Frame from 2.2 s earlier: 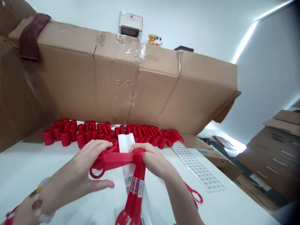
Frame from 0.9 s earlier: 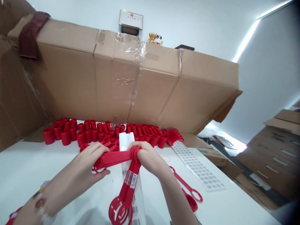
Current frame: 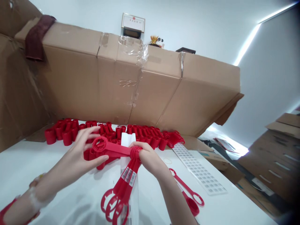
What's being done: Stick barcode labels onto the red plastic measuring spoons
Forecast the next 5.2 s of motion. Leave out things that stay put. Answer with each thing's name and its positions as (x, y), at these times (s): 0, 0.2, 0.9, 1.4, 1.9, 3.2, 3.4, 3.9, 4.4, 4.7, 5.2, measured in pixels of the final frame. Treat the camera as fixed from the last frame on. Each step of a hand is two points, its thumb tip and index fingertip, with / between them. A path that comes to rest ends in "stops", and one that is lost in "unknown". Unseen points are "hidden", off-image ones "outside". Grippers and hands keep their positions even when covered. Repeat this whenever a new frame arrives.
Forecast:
bunch of red plastic measuring spoons: (128, 167) (129, 167) (131, 155) (125, 159) (126, 158) (124, 169) (124, 168) (122, 169) (122, 169) (126, 163) (129, 163)
white strip of barcode labels: (127, 141) (129, 140) (136, 131) (130, 135) (130, 136) (128, 137) (128, 137) (126, 139) (126, 138) (130, 137) (132, 136)
small barcode label: hidden hidden hidden hidden hidden (114, 156) (113, 156) (111, 156) (111, 156) (117, 152) (121, 154)
left hand: (105, 149)/(100, 127) (104, 161)/(109, 163) (115, 170)/(122, 170) (115, 165)/(114, 170) (112, 167)/(120, 172) (110, 155)/(106, 163) (109, 156)/(105, 163) (107, 154)/(89, 163) (104, 151)/(88, 158) (103, 153)/(105, 147) (106, 160)/(108, 156)
right hand: (136, 156)/(131, 156) (137, 155)/(130, 154) (138, 146)/(134, 144) (134, 152)/(128, 152) (135, 150)/(130, 150) (134, 156)/(128, 157) (134, 156)/(128, 157) (131, 158)/(123, 156) (132, 156)/(126, 156) (136, 153)/(131, 153) (136, 150)/(130, 148)

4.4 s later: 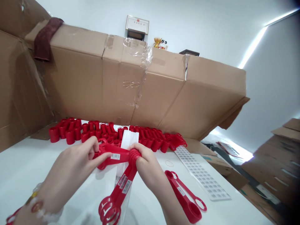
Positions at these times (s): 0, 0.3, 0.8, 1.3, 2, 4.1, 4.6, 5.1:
bunch of red plastic measuring spoons: (126, 170) (130, 165) (132, 164) (135, 159) (136, 159) (130, 160) stops
white strip of barcode labels: (130, 139) (134, 138) (136, 137) (141, 134) (142, 134) (140, 135) stops
small barcode label: (115, 156) (121, 152) (124, 155) hidden hidden hidden hidden hidden
left hand: (108, 152)/(93, 158) (107, 154)/(109, 148) (110, 161)/(112, 157) (115, 180)/(126, 165) (114, 186)/(122, 170) (117, 168)/(117, 164) (117, 164)/(117, 166) (121, 157)/(115, 159)
right hand: (135, 157)/(130, 158) (139, 155)/(134, 154) (139, 151)/(133, 149) (144, 149)/(138, 145) (143, 147)/(138, 145) (140, 150)/(133, 146) stops

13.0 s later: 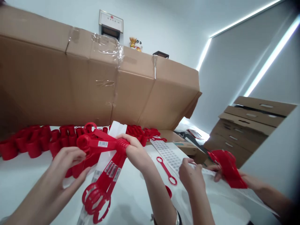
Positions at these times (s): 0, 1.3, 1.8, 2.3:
bunch of red plastic measuring spoons: (112, 162) hidden (115, 154) (107, 164)
white strip of barcode labels: (117, 131) hidden (125, 130) (112, 134)
left hand: (88, 169)/(86, 157) (204, 177)/(198, 177) unknown

